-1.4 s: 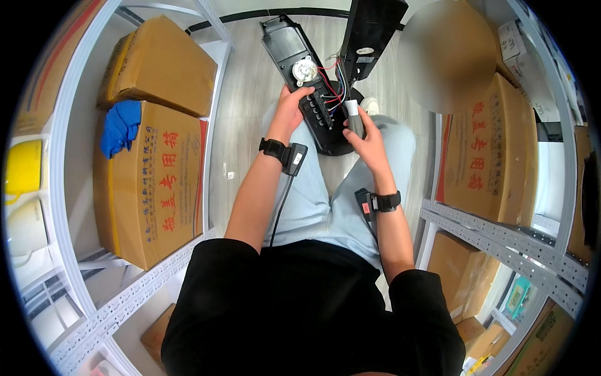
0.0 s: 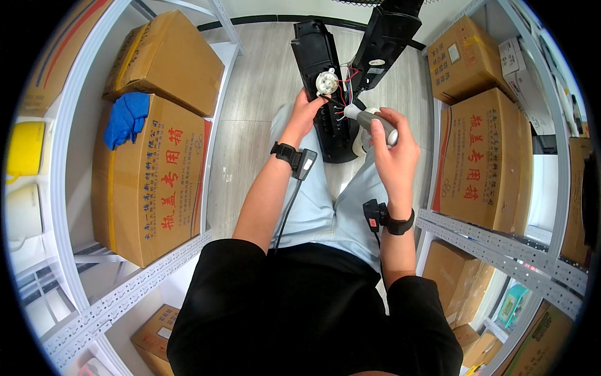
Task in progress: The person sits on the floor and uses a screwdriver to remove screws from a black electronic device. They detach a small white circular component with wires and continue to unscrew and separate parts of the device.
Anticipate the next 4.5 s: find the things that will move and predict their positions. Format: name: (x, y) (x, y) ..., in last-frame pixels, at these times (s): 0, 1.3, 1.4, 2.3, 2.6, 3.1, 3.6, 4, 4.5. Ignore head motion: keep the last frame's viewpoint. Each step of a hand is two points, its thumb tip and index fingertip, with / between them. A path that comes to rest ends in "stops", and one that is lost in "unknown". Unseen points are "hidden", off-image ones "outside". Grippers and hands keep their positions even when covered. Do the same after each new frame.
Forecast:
gray-handled screwdriver: (362, 118) (359, 102) (358, 99) (353, 82) (354, 86) (355, 85) (369, 89) (381, 95) (381, 97)
right hand: (372, 121)/(383, 114) (363, 103)/(379, 91) (363, 101)/(376, 87) (359, 81)/(369, 62) (362, 87)/(371, 66) (367, 88)/(376, 69) (383, 99)/(398, 82) (394, 103)/(409, 94) (395, 102)/(414, 93)

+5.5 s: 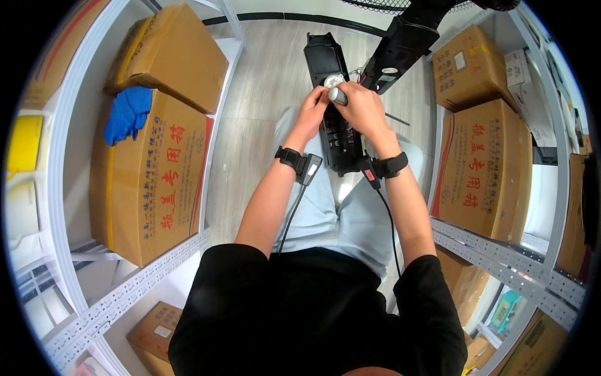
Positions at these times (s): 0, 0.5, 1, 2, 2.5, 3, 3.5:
gray-handled screwdriver: (337, 96) (336, 75) (348, 58) (378, 81) (372, 78) (366, 84) (368, 65)
left hand: (328, 92)/(334, 95) (327, 90)/(330, 78) (326, 92)/(329, 78) (329, 90)/(325, 85) stops
right hand: (339, 100)/(340, 91) (329, 81)/(337, 76) (340, 59)/(346, 55) (379, 74)/(392, 72) (374, 77)/(386, 71) (364, 93)/(372, 79) (369, 60)/(388, 51)

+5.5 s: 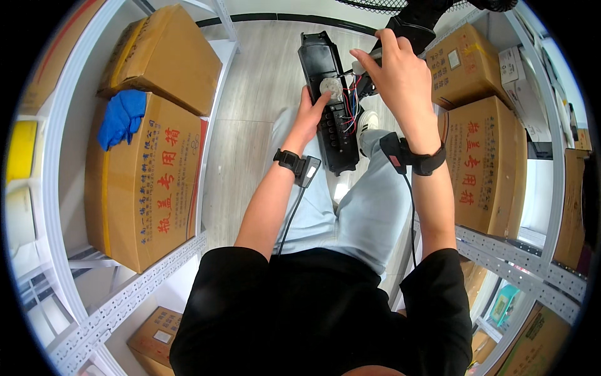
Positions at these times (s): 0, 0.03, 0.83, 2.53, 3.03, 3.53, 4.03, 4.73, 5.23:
gray-handled screwdriver: (363, 64) (363, 66) (364, 64) (374, 69) (344, 78) (344, 78) (346, 75) (344, 57) (392, 97)
left hand: (328, 91)/(324, 88) (328, 91)/(324, 88) (328, 91)/(324, 86) (328, 92)/(303, 69) stops
right hand: (370, 56)/(378, 39) (373, 57)/(379, 39) (366, 57)/(377, 39) (369, 76)/(372, 58) (349, 84)/(344, 71) (348, 84)/(345, 70) (347, 83)/(346, 69) (336, 60)/(343, 55) (389, 80)/(403, 82)

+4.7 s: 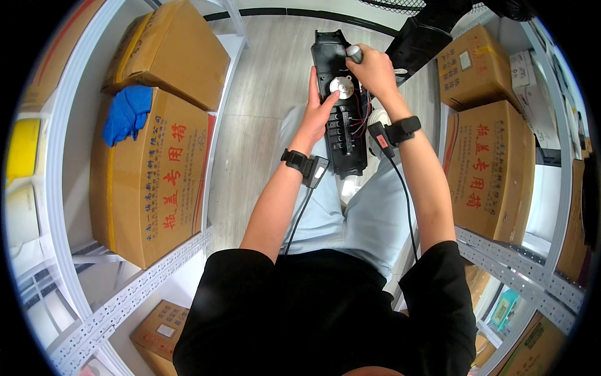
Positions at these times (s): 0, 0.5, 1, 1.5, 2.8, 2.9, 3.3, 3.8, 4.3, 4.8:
gray-handled screwdriver: (354, 55) (404, 99) (416, 122) (397, 132) (379, 117) (377, 115) stops
white circular component with wires: (342, 87) (338, 85) (336, 84) (333, 83) stops
left hand: (339, 92)/(314, 68) (335, 91)/(311, 70) (340, 98)/(308, 69) (341, 95)/(324, 74) stops
right hand: (346, 59)/(353, 54) (402, 83)/(415, 84) (392, 112)/(405, 115) (376, 126)/(388, 124) (382, 116)/(399, 110) (379, 115)/(398, 109) (378, 112)/(396, 105) stops

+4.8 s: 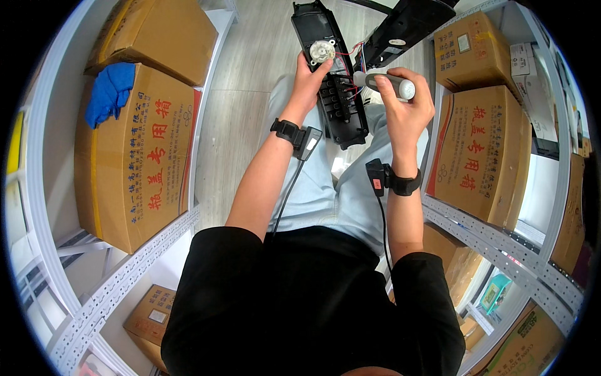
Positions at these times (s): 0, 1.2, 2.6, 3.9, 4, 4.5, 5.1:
gray-handled screwdriver: (372, 81) (371, 73) (366, 67) (365, 64) stops
right hand: (374, 78)/(392, 72) (365, 65)/(396, 56) (380, 61)/(385, 49) (379, 56)/(383, 37) (380, 57)/(384, 36) (370, 57)/(378, 39) (374, 53)/(383, 38)

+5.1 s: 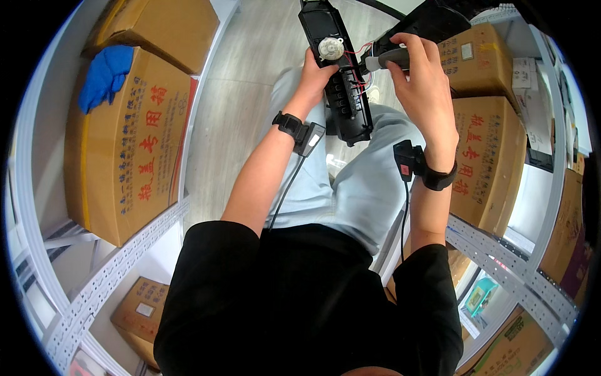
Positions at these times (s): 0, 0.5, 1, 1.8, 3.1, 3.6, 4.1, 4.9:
gray-handled screwdriver: (378, 62) (385, 65) (385, 63) (389, 63) (412, 80) (382, 116) (377, 120) (372, 117)
left hand: (338, 66)/(326, 46) (340, 68)/(328, 46) (340, 69)/(328, 47) (339, 70)/(305, 38) (332, 54)/(340, 55) (327, 51)/(334, 53) stops
right hand: (388, 55)/(398, 41) (392, 56)/(410, 44) (392, 58)/(412, 44) (399, 61)/(414, 53) (441, 87)/(441, 86) (410, 105)/(400, 106) (402, 107)/(395, 101) (361, 115)/(355, 94)

